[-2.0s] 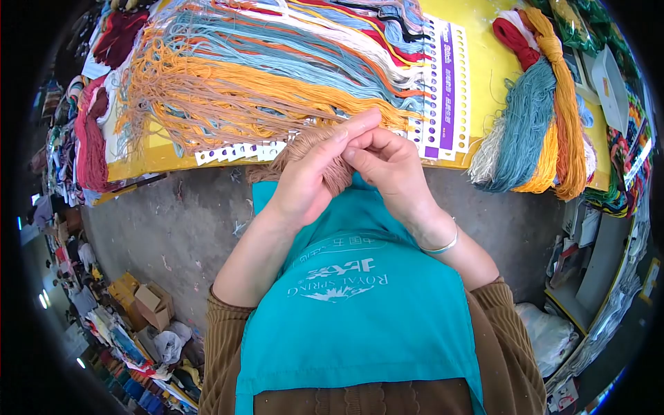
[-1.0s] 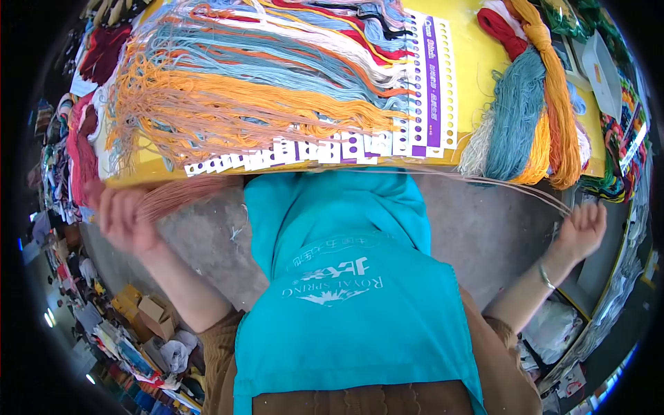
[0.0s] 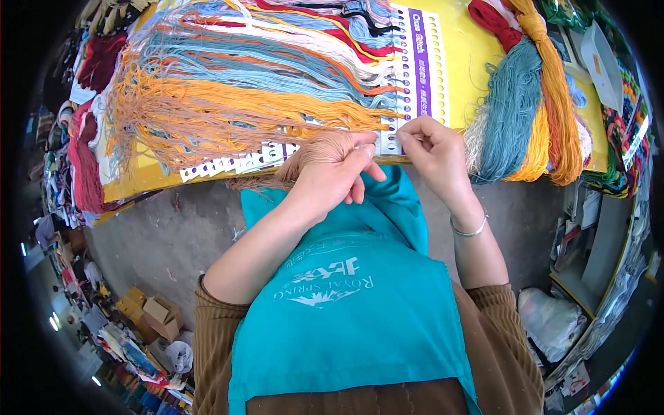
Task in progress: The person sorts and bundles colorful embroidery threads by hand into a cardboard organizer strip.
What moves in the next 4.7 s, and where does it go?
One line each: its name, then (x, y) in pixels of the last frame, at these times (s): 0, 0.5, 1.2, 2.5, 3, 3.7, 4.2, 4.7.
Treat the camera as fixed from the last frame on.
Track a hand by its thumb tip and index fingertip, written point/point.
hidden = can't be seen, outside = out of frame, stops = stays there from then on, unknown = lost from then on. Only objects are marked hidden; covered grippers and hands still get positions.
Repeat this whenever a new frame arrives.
tan embroidery thread bundle: (316, 150) (331, 138) (345, 136) (334, 132) (308, 123) (331, 109) (207, 142) (294, 155)
white and purple cardboard organizer strip: (419, 75) (423, 74) (433, 72) (428, 69) stops
left hand: (370, 147)/(378, 146) (388, 136)/(386, 138) (404, 136)/(407, 139) (381, 133)/(386, 133) (357, 124)/(362, 131) (386, 114)/(381, 132) (186, 93)/(206, 78) (296, 114)/(341, 98)
right hand: (404, 137)/(404, 136) (410, 131)/(411, 132) (420, 130)/(418, 127) (400, 128)/(402, 128) (388, 133)/(394, 127) (393, 116)/(394, 109) (395, 123)/(393, 113) (314, 146)/(313, 143)

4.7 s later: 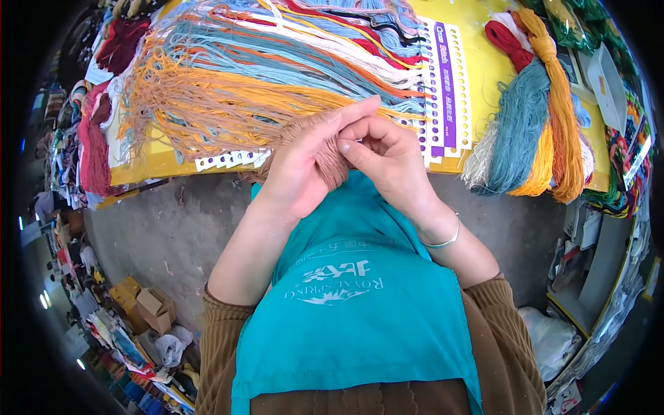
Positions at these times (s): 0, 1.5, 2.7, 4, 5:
tan embroidery thread bundle: (322, 150) (316, 128) (212, 174) (361, 138) (364, 125)
left hand: (330, 111)/(369, 103) (355, 134)/(369, 108) (134, 138)/(131, 140) (411, 137)/(414, 135) (414, 131)/(417, 139)
right hand: (342, 145)/(340, 141) (369, 139)/(372, 136) (579, 188)/(575, 204) (437, 140)/(437, 140) (425, 140)/(430, 137)

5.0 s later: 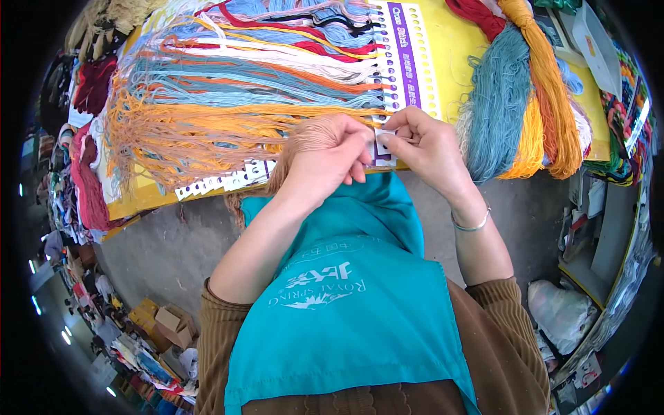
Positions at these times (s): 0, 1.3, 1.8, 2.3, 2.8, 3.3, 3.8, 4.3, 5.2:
tan embroidery thread bundle: (311, 137) (204, 155) (275, 170) (268, 154) (159, 211) (294, 160) (317, 144) (336, 133) (336, 130)
white and purple cardboard organizer strip: (406, 68) (395, 68) (397, 73) (397, 73) (397, 73) (397, 73) (402, 69) (400, 71) (391, 74)
left hand: (367, 133)/(373, 141) (187, 113)/(211, 92) (275, 134)/(328, 119) (301, 150)/(329, 124) (73, 215)/(71, 200) (362, 150)/(374, 160) (372, 134)/(381, 128) (388, 132)/(394, 135) (386, 132)/(383, 146)
right hand: (385, 138)/(392, 133) (391, 130)/(388, 121) (313, 157)/(311, 157) (321, 165)/(323, 161) (617, 216)/(611, 225) (400, 164)/(394, 135) (412, 121)/(410, 119) (400, 130)/(402, 130) (384, 129)/(389, 118)

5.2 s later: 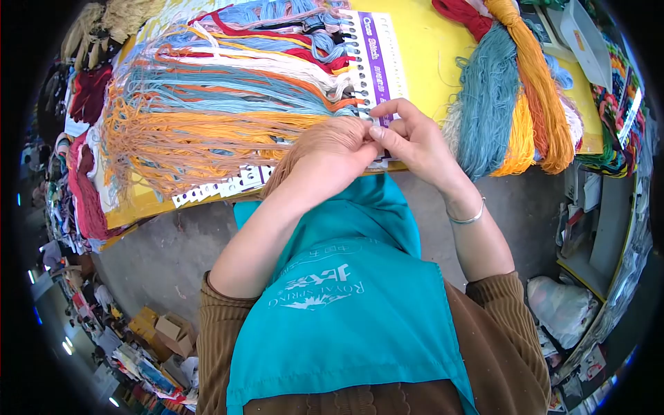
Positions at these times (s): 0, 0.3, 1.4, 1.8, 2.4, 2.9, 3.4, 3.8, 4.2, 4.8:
tan embroidery thread bundle: (327, 135) (230, 176) (146, 232) (146, 260) (136, 254) (154, 243) (175, 254) (190, 221) (636, 245) (503, 97)
white and purple cardboard organizer strip: (378, 78) (376, 79) (361, 77) stops
left hand: (375, 135)/(373, 148) (209, 112)/(200, 138) (128, 271)/(132, 249) (145, 314)/(158, 296) (130, 274)/(119, 250) (95, 293)/(123, 280) (109, 310)/(123, 293) (79, 277)/(92, 244) (141, 199)/(158, 190) (133, 209)/(141, 202)
right hand: (373, 132)/(378, 121) (379, 139)/(380, 120) (121, 252)/(120, 249) (109, 278)/(106, 276) (144, 287)/(143, 281) (142, 248)/(137, 231) (150, 273)/(137, 257) (147, 253)/(148, 163) unknown

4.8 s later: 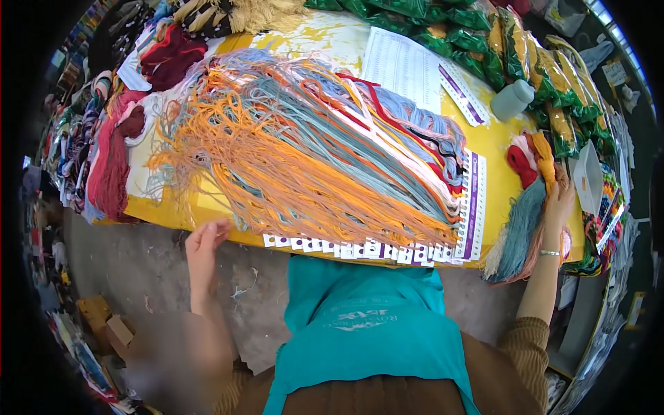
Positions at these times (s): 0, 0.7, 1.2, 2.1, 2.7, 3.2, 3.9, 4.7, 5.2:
pink-red embroidery thread bundle: (105, 148) (105, 148) (105, 148) (121, 144) (172, 261) (191, 259) (215, 285) stops
left hand: (211, 224)/(223, 221) (184, 187)/(185, 188) (126, 149)/(119, 146) (107, 143)/(110, 137) (158, 283)/(144, 263) (200, 306)/(184, 295) (205, 280)/(201, 263) (194, 296)/(192, 283) (201, 299)/(199, 286)
right hand: (554, 182)/(565, 176) (164, 160)/(152, 130) (167, 148)/(167, 123) (172, 145)/(170, 123) (158, 220)/(175, 241) (195, 270)/(181, 249) (221, 279)/(203, 270) (216, 265)/(211, 257) (234, 281)/(214, 260)

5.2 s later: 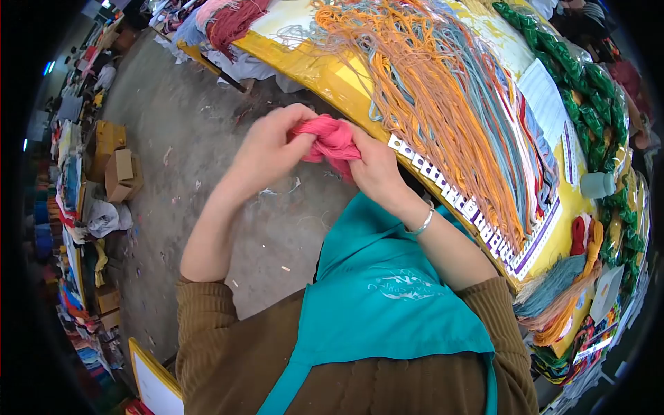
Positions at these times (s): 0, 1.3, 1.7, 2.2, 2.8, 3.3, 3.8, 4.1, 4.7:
pink-red embroidery thread bundle: (330, 140) (309, 62) (299, 130) (328, 137) (345, 138) (342, 134) stops
left hand: (315, 139)/(321, 126) (286, 149)/(301, 135) (271, 82)/(317, 73) (319, 110)/(354, 107) (349, 126)/(371, 121) (350, 141)/(364, 126) (348, 143)/(367, 124) (348, 143)/(367, 125) (356, 138)/(368, 131)
right hand: (347, 152)/(342, 120) (349, 35)/(334, 31) (338, 104)/(335, 97) (363, 120)/(356, 121) (372, 137)/(372, 138) (380, 135)/(376, 136) (377, 135)/(373, 135) (366, 143)/(365, 135) (380, 143)/(378, 143)

